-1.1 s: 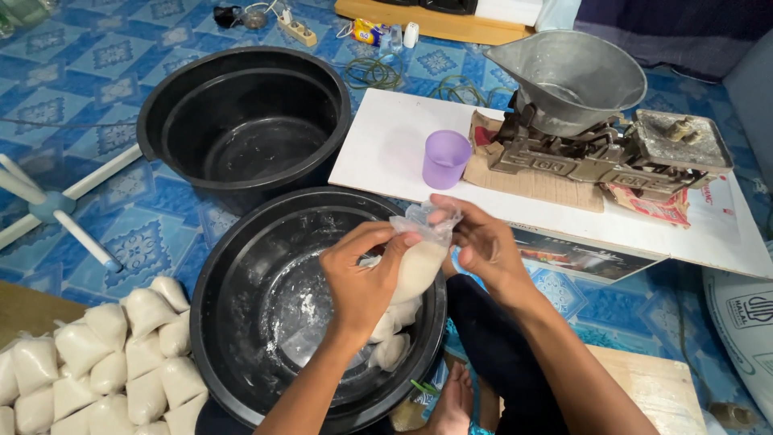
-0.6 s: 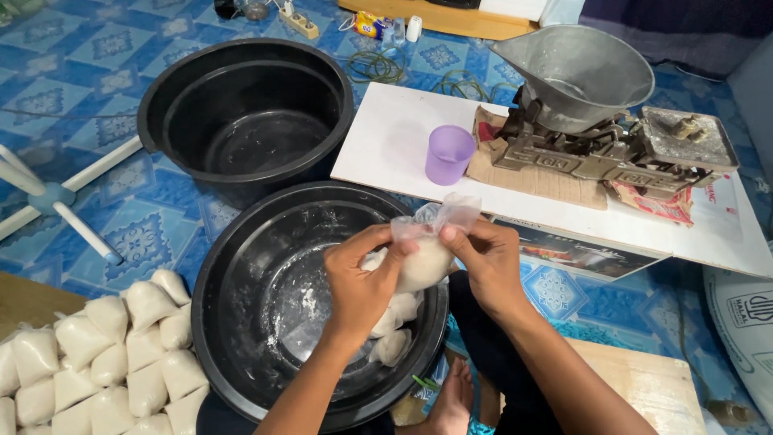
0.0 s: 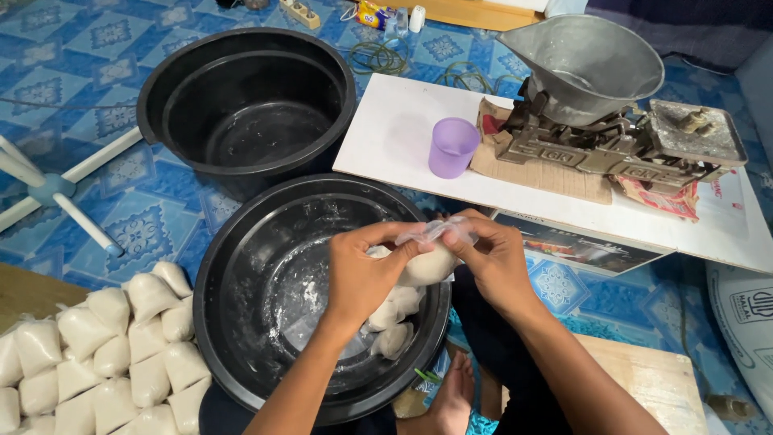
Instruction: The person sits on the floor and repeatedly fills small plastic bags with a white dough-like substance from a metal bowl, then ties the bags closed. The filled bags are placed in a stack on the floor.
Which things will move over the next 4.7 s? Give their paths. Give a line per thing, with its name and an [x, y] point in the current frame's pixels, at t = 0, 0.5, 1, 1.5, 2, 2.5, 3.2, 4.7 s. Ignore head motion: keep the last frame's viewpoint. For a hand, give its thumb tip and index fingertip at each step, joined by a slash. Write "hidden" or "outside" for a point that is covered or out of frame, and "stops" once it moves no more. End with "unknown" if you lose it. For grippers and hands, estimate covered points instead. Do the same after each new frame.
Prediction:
small plastic bag of white filling: [430, 259] [430, 258] [425, 260] [435, 264] [429, 275] [431, 276] [408, 283] [397, 292]
left hand: [435, 242]/[424, 224] [434, 249]/[422, 224] [426, 239]/[422, 231] [440, 265]/[430, 211] [436, 273]/[410, 248] [427, 276]/[397, 270] [390, 277]/[378, 263] [399, 285]/[392, 269]
right hand: [438, 232]/[437, 241] [435, 237]/[437, 242] [436, 235]/[433, 243] [442, 233]/[438, 239] [433, 248]/[434, 251] [435, 245]/[433, 248] [426, 262]/[422, 256] [398, 301]/[416, 278]

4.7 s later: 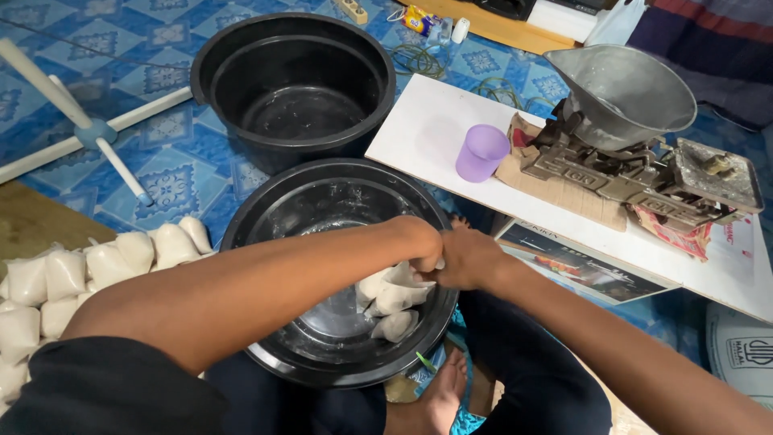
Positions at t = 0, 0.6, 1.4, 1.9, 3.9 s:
small plastic bag of white filling: [417, 275] [420, 301] [431, 319] [438, 322] hidden
left hand: [418, 271]/[412, 256] [417, 293]/[410, 275] [421, 314]/[412, 314] [421, 321]/[409, 322] [455, 279]/[459, 276]
right hand: [422, 280]/[439, 264] [440, 291]/[454, 296] [466, 316]/[478, 321] [467, 319]/[486, 334] [428, 283]/[427, 301]

